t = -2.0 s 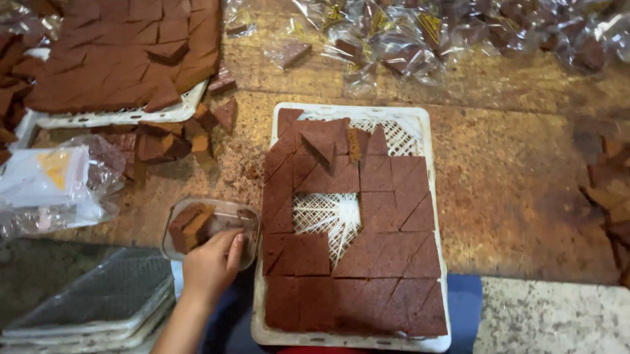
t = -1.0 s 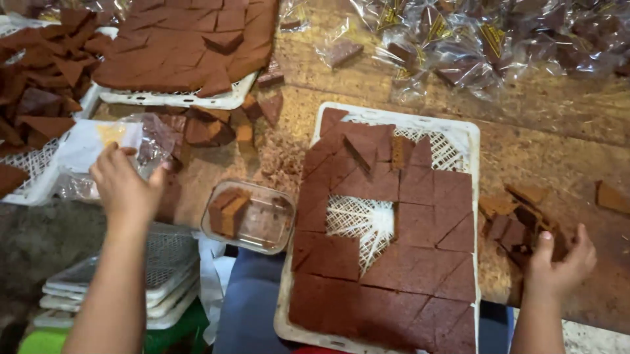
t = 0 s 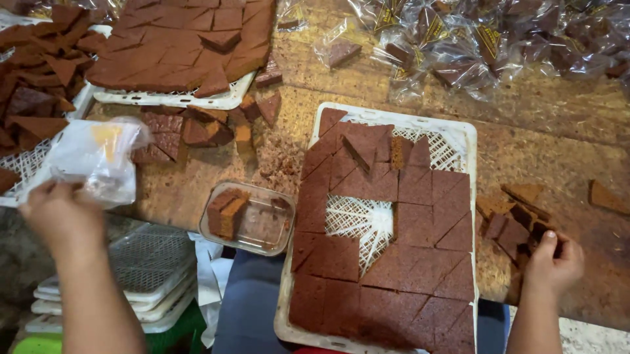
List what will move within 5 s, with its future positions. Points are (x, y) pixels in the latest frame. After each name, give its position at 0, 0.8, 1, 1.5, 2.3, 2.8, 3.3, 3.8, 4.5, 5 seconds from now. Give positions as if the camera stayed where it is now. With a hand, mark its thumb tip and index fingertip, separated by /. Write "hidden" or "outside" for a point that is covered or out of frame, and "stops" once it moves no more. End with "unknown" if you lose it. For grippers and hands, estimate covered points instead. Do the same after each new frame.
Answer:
stack of yellow-printed wrappers: hidden hidden (103, 144) (98, 126) (372, 282) (345, 311) (350, 308) (388, 327) (501, 313) (560, 305)
clear plastic bag of wrappers: (96, 157) (101, 160) (99, 171) (106, 154) stops
left hand: (90, 195)/(88, 183) (122, 159)/(97, 163) (112, 152)/(96, 161) (80, 130)/(67, 148) (295, 343)/(349, 245) (318, 268)/(383, 285) (336, 284)/(386, 293) outside/(388, 327) (400, 336)/(413, 324) (398, 339)/(410, 333)
right hand: (554, 235)/(554, 237) (552, 235)/(557, 239) (552, 236)/(558, 238) (555, 236)/(571, 234) (387, 306)/(373, 276) (405, 327)/(412, 305) (382, 302)/(381, 280) (402, 294)/(392, 289) (480, 313)/(486, 320) (537, 257)/(552, 236)

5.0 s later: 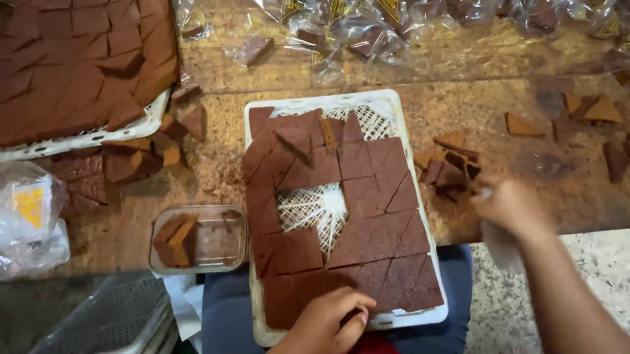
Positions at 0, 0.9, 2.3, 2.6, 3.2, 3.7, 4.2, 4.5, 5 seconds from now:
stack of yellow-printed wrappers: (500, 238) (338, 311) (206, 243) (201, 243) stops
brown cake triangle: (307, 247) (307, 247) hidden (306, 249) (340, 249) (360, 249) (376, 239) (379, 231) (391, 241)
left hand: (363, 317)/(374, 307) (359, 329)/(352, 256) (224, 250)/(218, 260) (223, 256)/(222, 256) (223, 244)/(228, 241) (227, 273)/(227, 262) (229, 228)/(223, 223) (187, 243)/(184, 241) (243, 265)/(254, 247)
right hand: (473, 202)/(481, 179) (332, 269)/(333, 255) (269, 269)/(267, 234) (294, 278)/(296, 241) (342, 252)/(347, 236) (364, 252)/(370, 239) (373, 247)/(377, 225) (386, 241)/(386, 227) (404, 255)/(388, 227)

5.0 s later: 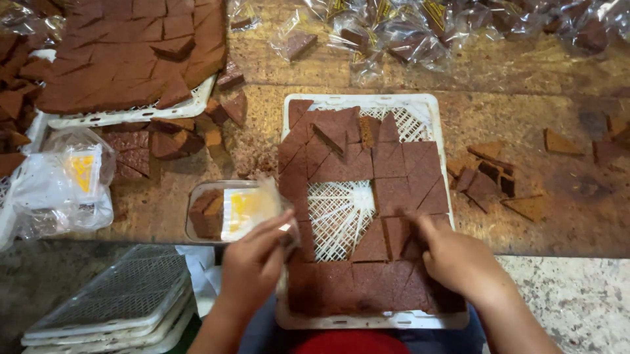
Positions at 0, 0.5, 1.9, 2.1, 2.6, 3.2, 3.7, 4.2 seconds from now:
brown cake triangle: (417, 241) (376, 252) hidden hidden hidden hidden hidden hidden
brown cake triangle: (371, 246) hidden hidden (365, 249) (326, 233) hidden hidden hidden
brown cake triangle: (339, 276) (339, 276) (339, 276) (339, 276) (338, 277) (338, 278) (332, 240) hidden
left hand: (279, 244)/(292, 228) (338, 270)/(352, 220) (291, 243)/(311, 216) (271, 237)/(270, 231) (305, 248)/(317, 209) (272, 230)/(268, 230) (317, 253)/(337, 222) (270, 228)/(265, 232)
right hand: (434, 254)/(419, 227) (368, 265)/(381, 247) (382, 239)/(367, 203) (383, 250)/(353, 225) (351, 259)/(335, 230) (331, 296)/(333, 259) (346, 256)/(338, 232) (369, 296)/(367, 251)

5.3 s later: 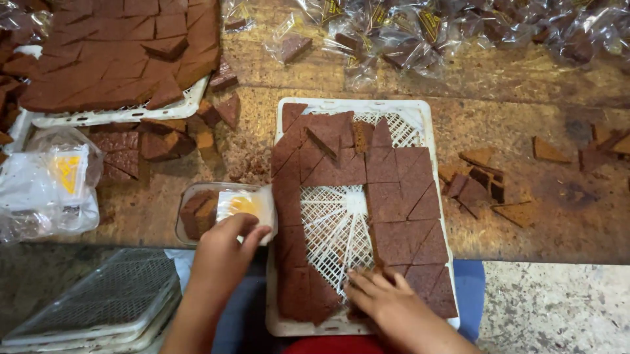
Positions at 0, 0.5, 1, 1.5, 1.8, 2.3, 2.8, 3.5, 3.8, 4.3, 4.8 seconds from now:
brown cake triangle: (362, 293) (316, 236) hidden hidden hidden hidden hidden hidden hidden hidden hidden
brown cake triangle: (425, 206) (425, 206) (425, 206) (425, 206) (419, 192) (319, 225) hidden hidden hidden hidden hidden
brown cake triangle: (413, 192) (413, 192) (413, 192) (413, 192) (413, 192) (413, 192) (417, 186) (336, 240) hidden hidden hidden
brown cake triangle: hidden hidden hidden (384, 199) (384, 199) (384, 199) (384, 199) (384, 199) (384, 199) (365, 204) (326, 232)
left hand: (263, 230)/(257, 226) (304, 250)/(309, 212) (330, 267)/(349, 239) (266, 235)/(257, 236) (270, 240)/(276, 232) (340, 271)/(361, 244) (261, 231)/(259, 232) (342, 284)/(372, 266) (262, 234)/(260, 229) (267, 233)/(272, 224) (324, 263)/(333, 241)
right hand: (373, 309)/(345, 283) (346, 267)/(327, 233) (350, 269)/(330, 257) (431, 211)/(443, 209) (419, 215)/(436, 201) (353, 261)/(332, 215) (402, 214)/(431, 187) (364, 266)/(341, 250) (392, 205)/(404, 199) (364, 219)/(375, 193) (346, 260)/(317, 230)

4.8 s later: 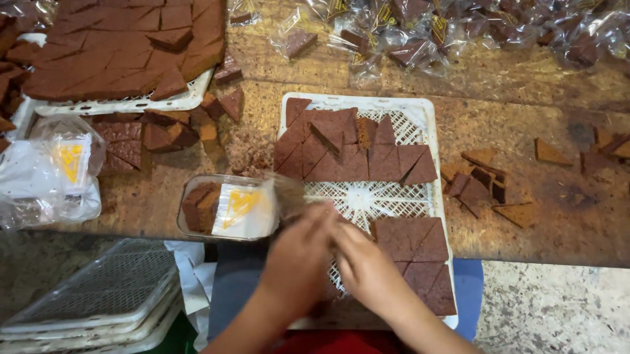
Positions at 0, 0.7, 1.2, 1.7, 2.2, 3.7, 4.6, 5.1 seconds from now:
brown cake triangle: (347, 225) (342, 241) (323, 232) hidden hidden hidden hidden hidden
brown cake triangle: (390, 232) (390, 232) (390, 232) (386, 236) (319, 235) hidden hidden hidden
brown cake triangle: hidden hidden hidden hidden (418, 226) (418, 226) (321, 236) hidden
left hand: (326, 257)/(336, 236) (266, 228)/(273, 216) (329, 270)/(348, 245) (260, 228)/(264, 218) (306, 243)/(319, 210) (338, 284)/(367, 265) (307, 243)/(321, 209) (336, 247)/(347, 238)
right hand: (348, 255)/(321, 225) (342, 256)/(335, 223) (352, 250)/(332, 245) (382, 252)/(390, 231) (343, 258)/(327, 230) (354, 259)/(326, 236) (337, 262)/(330, 231) (453, 238)/(469, 196)

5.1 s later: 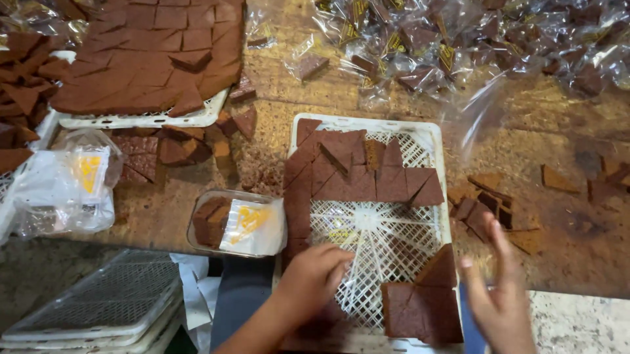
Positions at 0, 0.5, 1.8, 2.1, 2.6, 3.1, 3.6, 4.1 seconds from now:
brown cake triangle: (439, 270) (404, 250) hidden hidden hidden hidden hidden hidden
brown cake triangle: (398, 300) (398, 300) (389, 252) (338, 245) hidden hidden hidden hidden
brown cake triangle: hidden hidden (326, 313) (326, 313) (326, 313) (329, 256) hidden hidden
brown cake triangle: hidden hidden hidden hidden hidden hidden (397, 302) (368, 254)
left hand: (345, 269)/(355, 260) (351, 262)/(356, 264) (318, 254)/(336, 229) (344, 297)/(369, 262) (279, 242)/(271, 239) (303, 267)/(318, 230) (277, 251)/(285, 239) (267, 244)/(275, 238)
right hand: (462, 265)/(478, 223) (405, 268)/(425, 247) (421, 284)/(412, 257) (368, 275)/(370, 257) (340, 303)/(354, 289) (353, 284)/(343, 256) (404, 284)/(399, 233) (365, 298)/(385, 252)

